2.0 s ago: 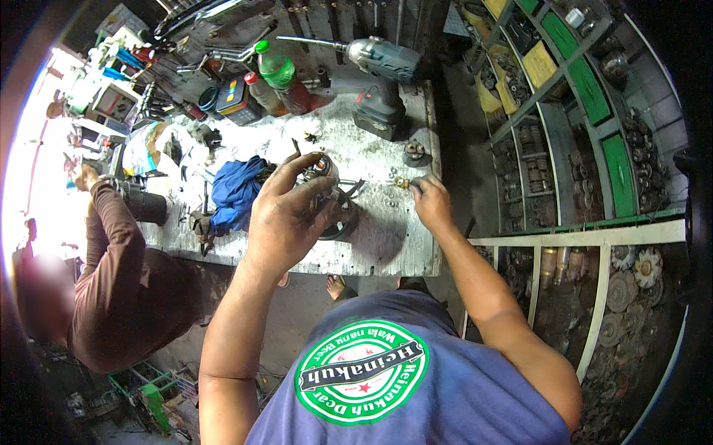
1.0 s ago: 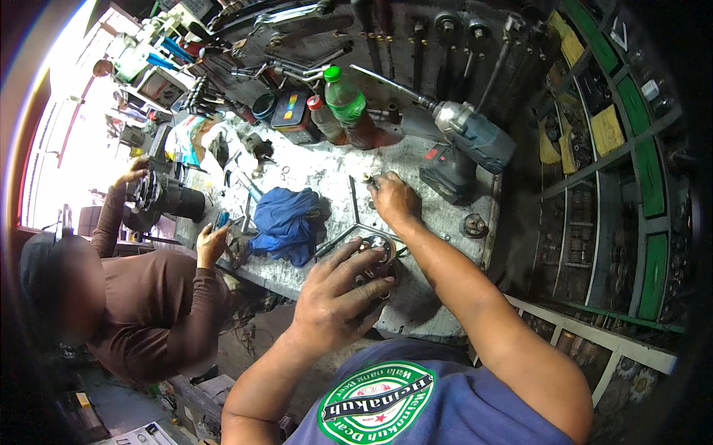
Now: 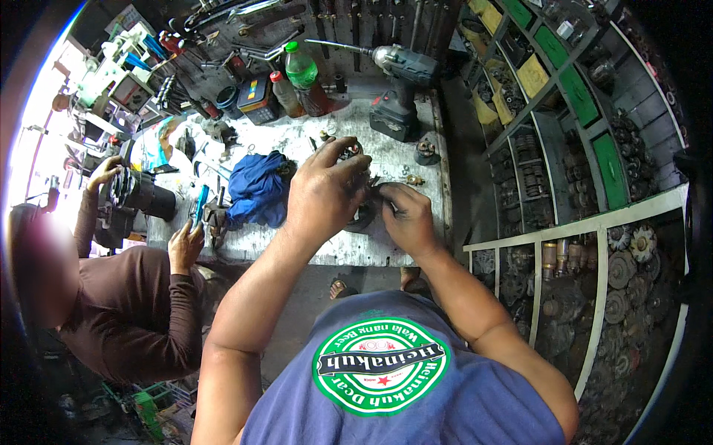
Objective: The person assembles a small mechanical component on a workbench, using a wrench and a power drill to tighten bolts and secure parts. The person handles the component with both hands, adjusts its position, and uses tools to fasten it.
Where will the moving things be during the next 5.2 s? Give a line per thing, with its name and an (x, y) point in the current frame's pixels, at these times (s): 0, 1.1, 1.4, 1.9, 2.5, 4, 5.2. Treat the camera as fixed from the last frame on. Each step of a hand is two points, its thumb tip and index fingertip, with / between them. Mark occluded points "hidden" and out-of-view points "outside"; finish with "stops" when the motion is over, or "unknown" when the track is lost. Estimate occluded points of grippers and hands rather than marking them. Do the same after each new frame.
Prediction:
starter motor with solenoid: (354, 191) (353, 199) (351, 196) (353, 195) (353, 193) (354, 182) (339, 186)
cordless impact driver: (401, 83) (401, 83) (401, 83) (401, 83) (401, 83) (401, 83) (456, 79)
left hand: (363, 182)/(365, 161) (364, 179)/(365, 159) (364, 174)/(364, 154) (365, 174)/(367, 154) (366, 178)/(368, 155) (364, 184)/(365, 159) (271, 106)/(255, 51)
right hand: (382, 203)/(379, 188) (381, 207)/(380, 198) (379, 205)/(379, 195) (374, 201)/(373, 188) (377, 200)/(377, 190) (366, 208)/(368, 195) (433, 89)/(434, 65)

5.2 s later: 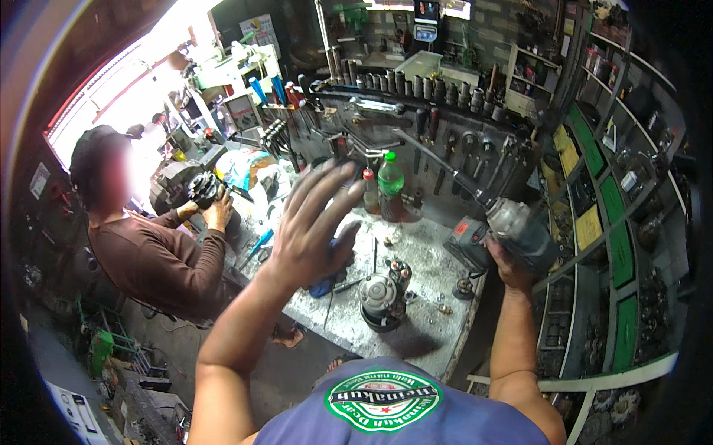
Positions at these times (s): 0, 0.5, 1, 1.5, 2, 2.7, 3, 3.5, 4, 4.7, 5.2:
cordless impact driver: (507, 239) (514, 343) (495, 365) (463, 362) (479, 336) (439, 290) (431, 284) (427, 281) (422, 282) (413, 284) (488, 292)
left hand: (358, 225)/(363, 185) (339, 234)/(341, 230) (367, 265)/(367, 231) (374, 307)/(370, 306) (386, 316)/(404, 275) (382, 315)/(404, 272) (383, 316)/(401, 273) (381, 314)/(398, 271) (384, 311)/(410, 285) (381, 313)/(411, 290) (382, 310)/(412, 283)
right hand: (486, 241)/(495, 220) (492, 361)/(513, 321) (471, 376)/(490, 343) (455, 370)/(446, 348) (485, 363)/(482, 324) (447, 321)/(444, 294) (445, 313)/(450, 297) (441, 313)/(451, 301) (439, 311)/(456, 304) (441, 316)/(455, 301) (502, 314)/(484, 287)

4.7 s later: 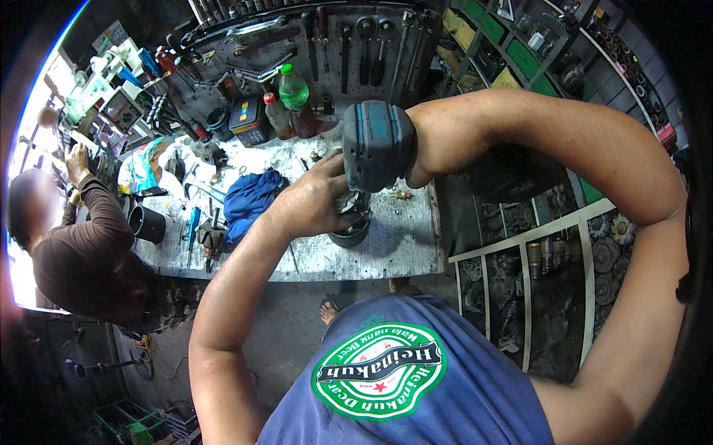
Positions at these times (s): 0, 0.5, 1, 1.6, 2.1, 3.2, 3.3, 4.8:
starter motor with solenoid: (350, 214) (351, 208) (347, 200) (343, 202) (336, 203) (347, 207) (347, 207) (363, 205)
cordless impact driver: (382, 147) (462, 131) (445, 96) (372, 109) (384, 104) stops
left hand: (349, 221)/(368, 182) (348, 217)/(366, 173) (361, 202)/(359, 176) (357, 206)/(334, 190) (348, 198)/(299, 185) (352, 216)/(342, 178) (354, 215)/(342, 177) (372, 217)/(368, 191)
right hand: (418, 184)/(423, 168) (473, 165)/(443, 145) (429, 115)/(420, 94) (361, 122)/(354, 117) (394, 126)/(394, 111) (378, 226)/(372, 188) (381, 227)/(373, 188) (386, 210)/(382, 199)

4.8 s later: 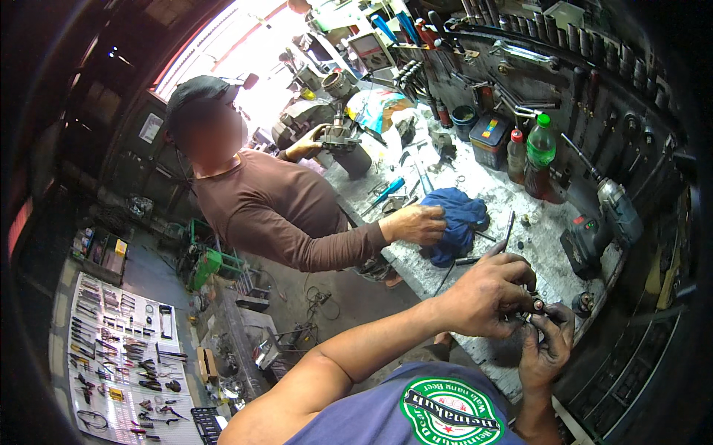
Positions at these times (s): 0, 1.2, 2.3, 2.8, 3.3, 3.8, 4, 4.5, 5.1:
left hand: (508, 328)/(527, 305) (510, 334)/(525, 314) (497, 326)/(515, 309) (506, 318)/(522, 302) (506, 319)/(525, 300) (505, 316)/(518, 290) (503, 311)/(514, 286) (506, 316)/(520, 292) (506, 319)/(533, 282)
right hand: (526, 329)/(531, 319) (520, 333)/(530, 328) (512, 329)/(525, 318) (520, 318)/(533, 311) (523, 319)/(536, 305) (529, 307)/(538, 291) (533, 310)/(537, 296) (538, 330)/(544, 321) (531, 327)/(538, 321)

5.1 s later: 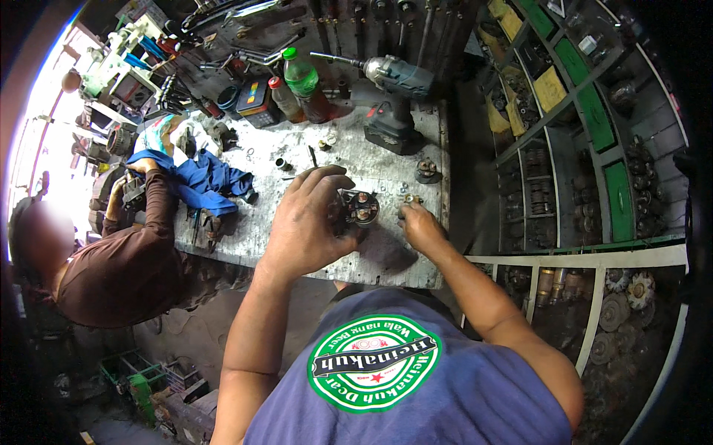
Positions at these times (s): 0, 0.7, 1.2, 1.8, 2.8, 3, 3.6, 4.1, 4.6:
small metal nut: (400, 215) (398, 216) (401, 215) (400, 206) (414, 216) (374, 211) (365, 209) (368, 211) (374, 209)
left hand: (350, 230)/(347, 184) (357, 231)/(339, 174) (331, 206)/(339, 169) (335, 201)/(340, 171) (335, 208)/(341, 176) (338, 201)/(339, 172) (347, 202)/(345, 167) stops
right hand: (400, 223)/(401, 214) (400, 225)/(399, 214) (409, 230)/(406, 224) (398, 206)/(396, 204) (415, 220)/(409, 214) (383, 216)/(380, 206) (374, 218)/(371, 201) (366, 230)/(376, 217) (374, 220)/(386, 208)

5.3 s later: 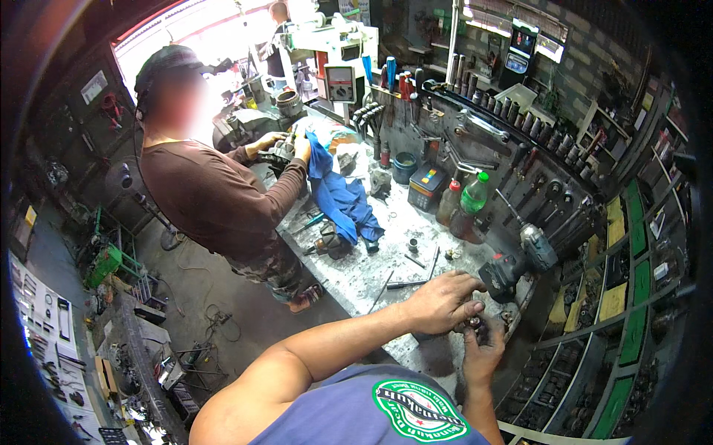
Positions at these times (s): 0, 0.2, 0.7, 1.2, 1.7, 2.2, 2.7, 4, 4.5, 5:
right hand: (468, 330)/(476, 329) (474, 328)/(480, 328) (481, 329)/(487, 321) (467, 326)/(476, 323) (468, 327)/(478, 316) (469, 324)/(480, 319) (463, 328)/(474, 322) (468, 327)/(474, 312) (468, 327)/(474, 317) (468, 327)/(475, 318)

